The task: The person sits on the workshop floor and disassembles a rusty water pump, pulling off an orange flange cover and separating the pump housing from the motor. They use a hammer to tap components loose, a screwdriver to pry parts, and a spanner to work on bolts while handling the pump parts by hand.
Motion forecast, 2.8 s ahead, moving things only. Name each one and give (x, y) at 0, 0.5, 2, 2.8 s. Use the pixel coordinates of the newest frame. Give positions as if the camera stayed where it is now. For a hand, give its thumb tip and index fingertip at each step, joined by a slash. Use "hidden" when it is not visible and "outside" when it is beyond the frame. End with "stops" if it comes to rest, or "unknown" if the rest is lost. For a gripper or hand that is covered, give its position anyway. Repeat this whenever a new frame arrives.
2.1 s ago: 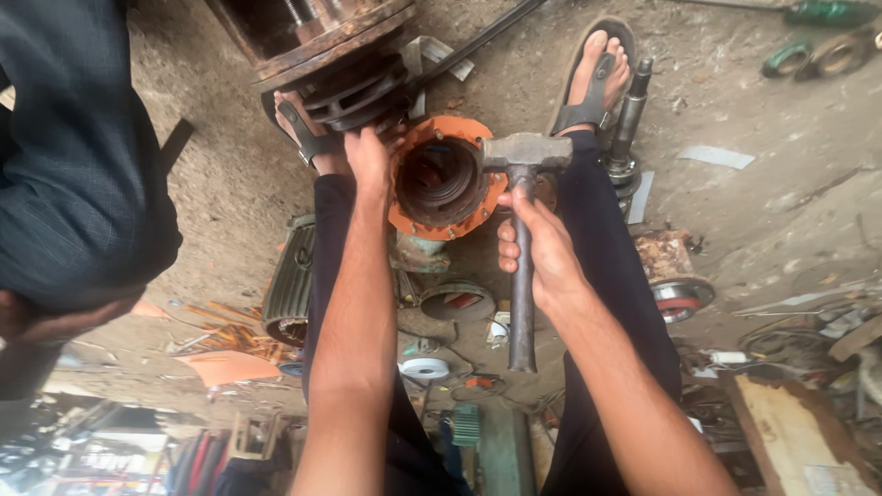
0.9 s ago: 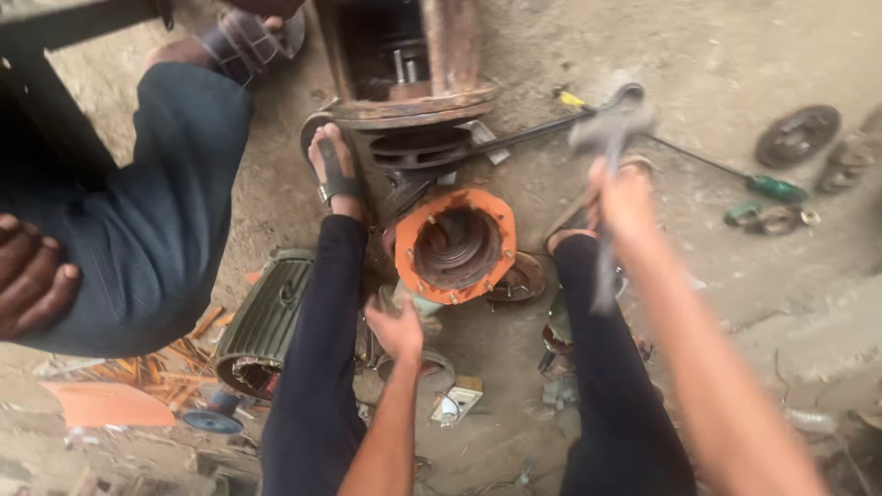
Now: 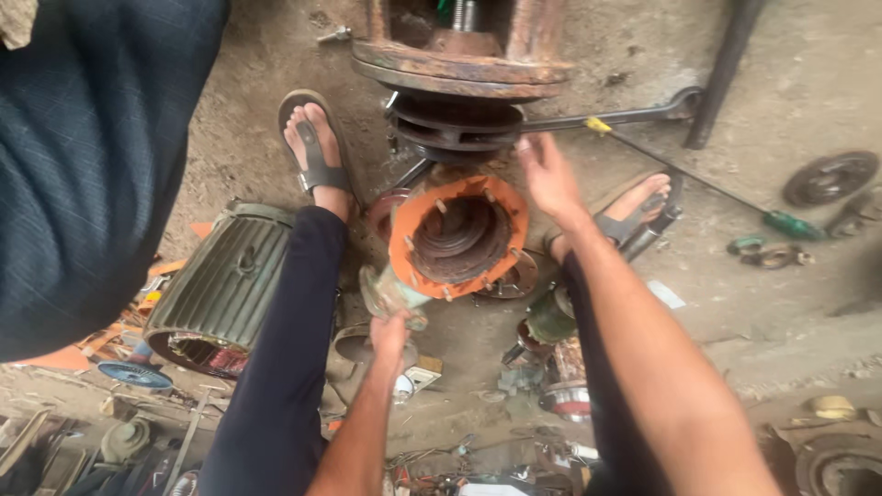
orange flanged pump casing: (455, 240) (466, 261) (438, 306) (438, 306)
short green-handled screwdriver: hidden (455, 8) (455, 8) (453, 198)
left hand: (408, 311)/(404, 301) (451, 350)/(447, 340) (394, 76)/(395, 70) (414, 286)/(411, 256)
right hand: (523, 142)/(526, 137) (482, 182)/(483, 188) (617, 166)/(630, 156) (437, 96)/(431, 45)

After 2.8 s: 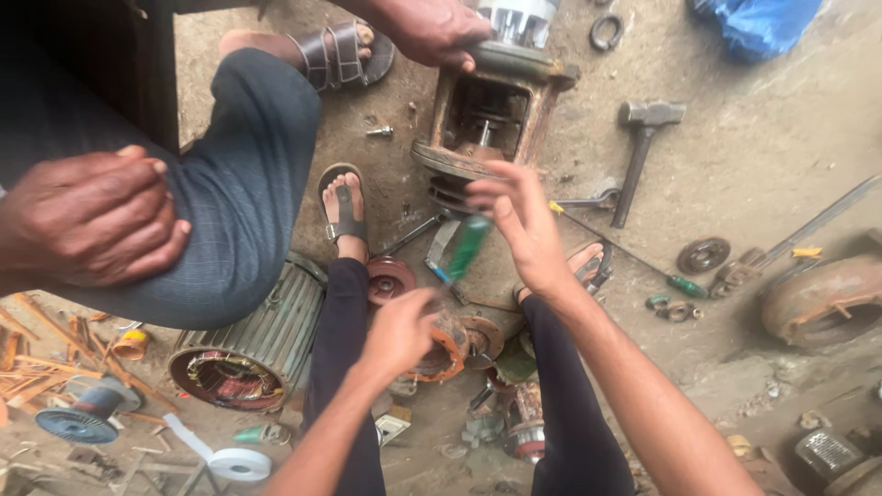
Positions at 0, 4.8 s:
left hand: (434, 313)/(433, 291) (455, 131)/(409, 109)

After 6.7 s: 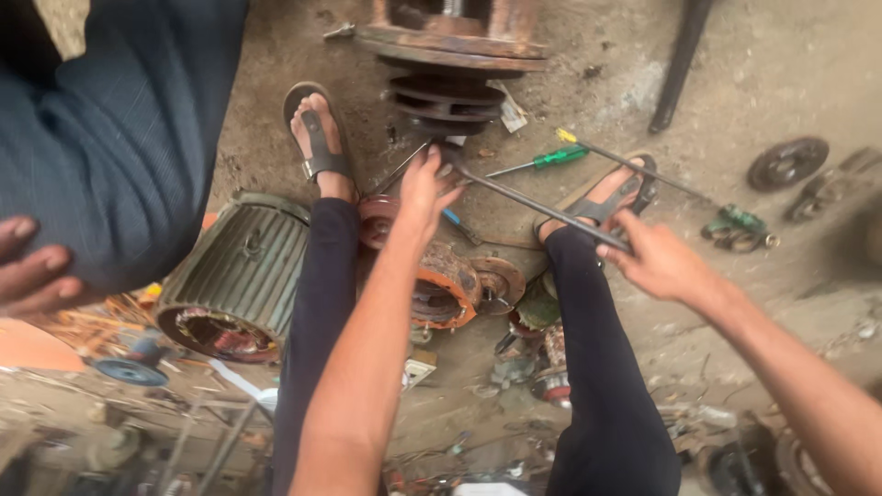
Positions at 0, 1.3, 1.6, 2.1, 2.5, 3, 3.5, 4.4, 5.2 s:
short green-handled screwdriver: (537, 163) (537, 163) (537, 163) (536, 171) (487, 202) (403, 255) (602, 291) (860, 144) (310, 155)
long ring spanner: (549, 212) (573, 187) (664, 209) (683, 198) (653, 183) (606, 200) (606, 204) (624, 209) (606, 194)
left hand: (437, 149)/(430, 142) (486, 174)/(484, 170) (653, 223)/(668, 169) (611, 245)/(623, 224) (618, 232)/(632, 211) (625, 204)/(633, 187) (625, 200)/(628, 189) (749, 156)/(695, 145) (298, 179)/(290, 143)
right hand: (600, 244)/(609, 225) (637, 222)/(638, 190) (698, 182)/(674, 160) (541, 184)/(540, 173) (568, 202)/(580, 170) (392, 312)/(391, 276) (592, 298)/(579, 287) (782, 210)/(801, 166) (854, 200)/(792, 171)

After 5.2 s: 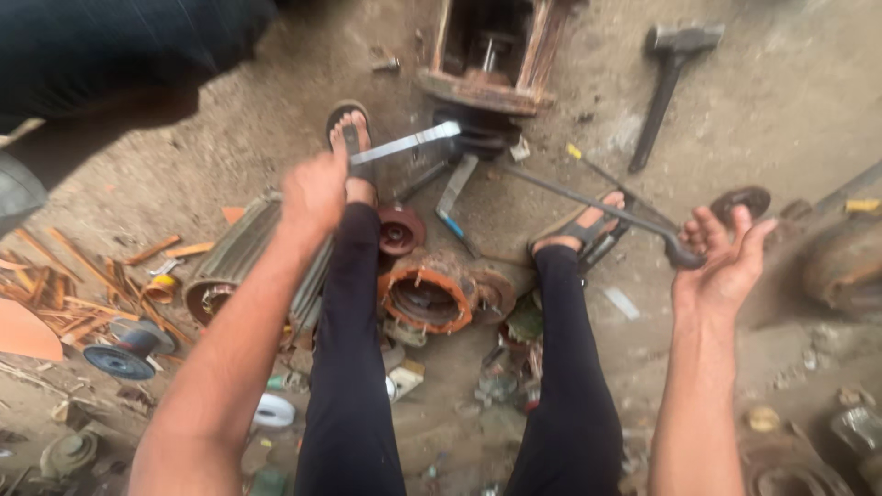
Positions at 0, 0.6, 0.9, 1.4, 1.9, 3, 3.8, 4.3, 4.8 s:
short green-handled screwdriver: (365, 156) (360, 116) (383, 112) (400, 102) (396, 98) (428, 123) (296, 127) (291, 117) (332, 111)
long ring spanner: (595, 205) (595, 218) (541, 234) (398, 205) (323, 169) (320, 144) (341, 177) (348, 179) (343, 166)
left hand: (342, 178)/(340, 148) (347, 131)/(346, 116) (368, 115)/(371, 110) (402, 104)/(412, 98) (411, 111)/(424, 90) (444, 129)/(452, 116) (297, 171)/(300, 142) (294, 177)/(290, 145) (340, 140)/(333, 105)
right hand: (776, 227)/(736, 206) (795, 256)/(728, 234) (730, 315)/(673, 260) (300, 302)/(299, 257) (203, 185)/(208, 165) (215, 147)/(234, 139) (242, 204)/(252, 190) (258, 218)/(263, 201) (255, 213)/(263, 199)

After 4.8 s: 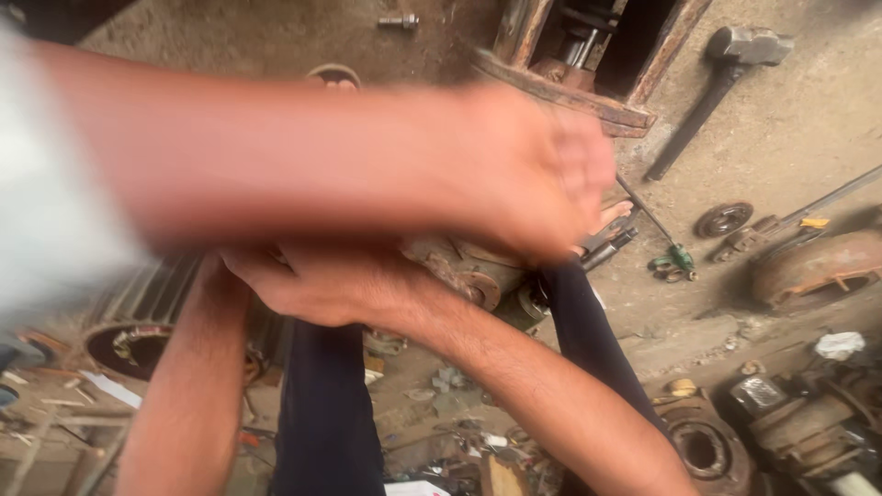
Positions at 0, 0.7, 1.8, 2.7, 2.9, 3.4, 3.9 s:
short green-handled screwdriver: (420, 125) (442, 105) (474, 94) (475, 100) (444, 107) (465, 116) (462, 115)
long ring spanner: (379, 186) (361, 156) (668, 298) (670, 242) (650, 247) (634, 235) (596, 254)
left hand: (364, 139)/(362, 88) (431, 112)/(425, 74) (471, 77)/(479, 85) (442, 117)/(459, 76) (421, 115)/(432, 92) (434, 133)/(446, 106) (438, 123)/(448, 111)
right hand: (243, 259)/(252, 234) (176, 160)/(212, 131) (878, 304)/(781, 273) (840, 288)/(783, 270) (802, 277)/(754, 266) (776, 255)/(741, 249) (643, 321)/(648, 281)

